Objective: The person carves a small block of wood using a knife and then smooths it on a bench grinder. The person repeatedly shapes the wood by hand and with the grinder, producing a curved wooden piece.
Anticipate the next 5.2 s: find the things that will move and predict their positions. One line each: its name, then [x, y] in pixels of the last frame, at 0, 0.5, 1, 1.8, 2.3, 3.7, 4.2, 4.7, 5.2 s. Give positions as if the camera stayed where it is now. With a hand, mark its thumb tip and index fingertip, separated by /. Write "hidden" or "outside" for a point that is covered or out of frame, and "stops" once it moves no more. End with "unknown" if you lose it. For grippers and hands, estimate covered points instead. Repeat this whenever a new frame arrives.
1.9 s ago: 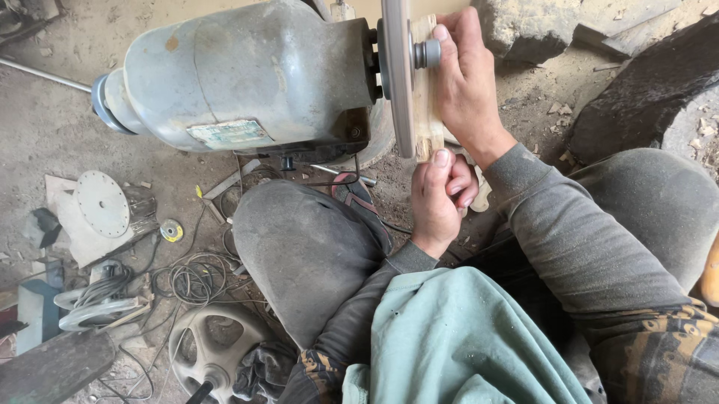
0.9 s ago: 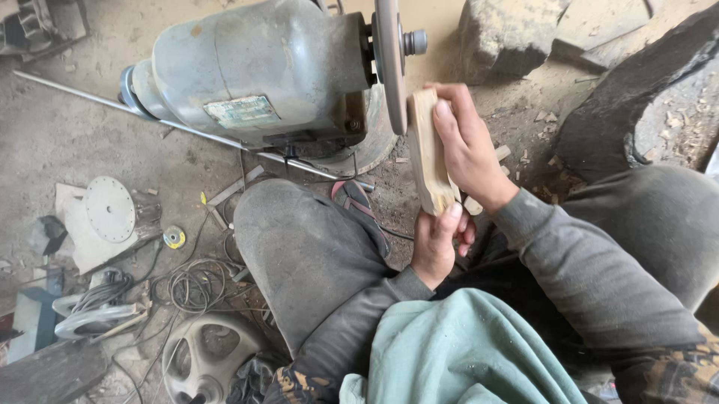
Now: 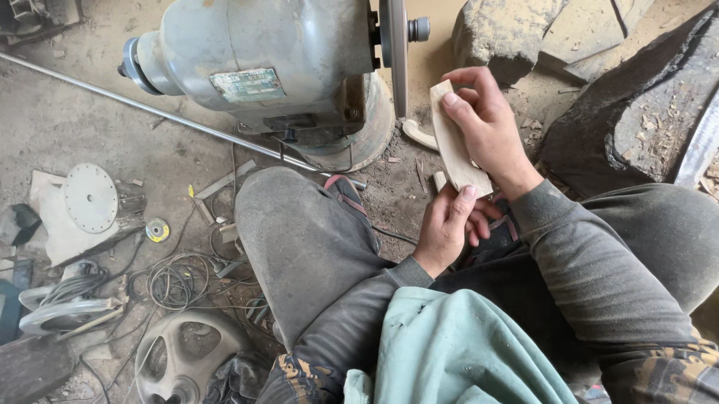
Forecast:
pale carved wooden handle block: [456, 140] [433, 128] [430, 119] [432, 89] [444, 81] [472, 100] [456, 103] [440, 98] [435, 96]
left hand: [467, 188]/[485, 191] [442, 173]/[455, 173] [433, 157]/[447, 158] [438, 144]/[451, 171] [434, 133]/[447, 157] [460, 151]/[466, 154] [452, 152]/[455, 153] [437, 143]/[441, 143] [428, 142]/[432, 144]
right hand: [448, 98]/[447, 78] [428, 81]/[430, 74] [433, 64]/[434, 60] [443, 43]/[444, 30] [475, 39]/[481, 33] [501, 70]/[506, 31] [486, 54]/[473, 47] [468, 49]/[456, 40] [461, 48]/[448, 38]

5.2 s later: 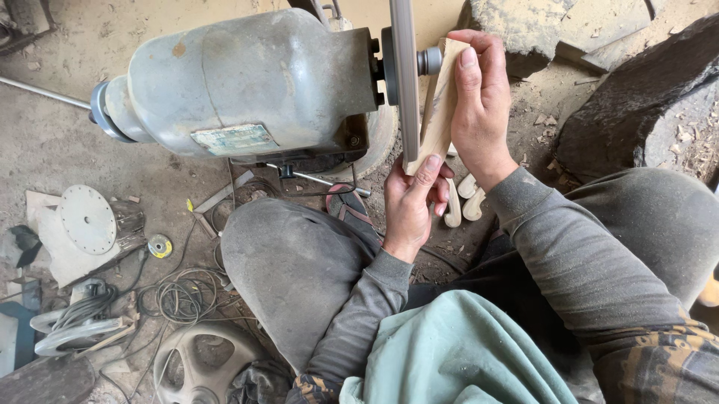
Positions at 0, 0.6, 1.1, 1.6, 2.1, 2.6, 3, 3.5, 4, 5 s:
pale carved wooden handle block: [439, 108] [434, 109] [431, 115] [453, 131] [446, 115] [437, 116] [433, 124] [467, 123] [451, 109] [445, 111]
left hand: [432, 159]/[436, 156] [428, 159]/[436, 159] [428, 165]/[435, 167] [446, 185]/[439, 175] [439, 167]/[439, 171] [432, 164]/[436, 170] [430, 175]/[434, 179] [457, 174]/[448, 170] [446, 163]/[444, 167] [440, 164]/[440, 164]
right hand: [469, 55]/[453, 41] [459, 52]/[446, 42] [446, 58]/[440, 58] [499, 84]/[471, 74] [484, 56]/[450, 82] [469, 49]/[446, 80] [457, 65]/[440, 95] [526, 75]/[475, 89] [494, 54]/[462, 84] [486, 56]/[453, 88]

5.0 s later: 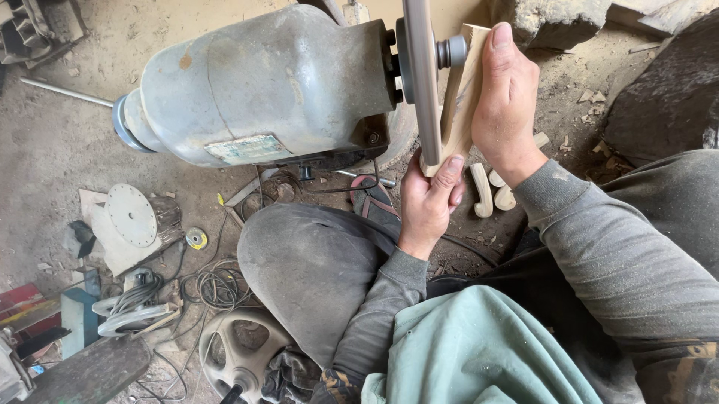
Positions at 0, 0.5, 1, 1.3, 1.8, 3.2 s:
pale carved wooden handle block: [461, 101] [458, 102] [455, 103] [452, 104] [448, 109] [449, 112]
right hand: [505, 38]/[470, 74] [500, 38]/[466, 70] [494, 37]/[469, 77] [492, 36]/[465, 79] [476, 39]/[456, 73] [473, 44]/[452, 76]

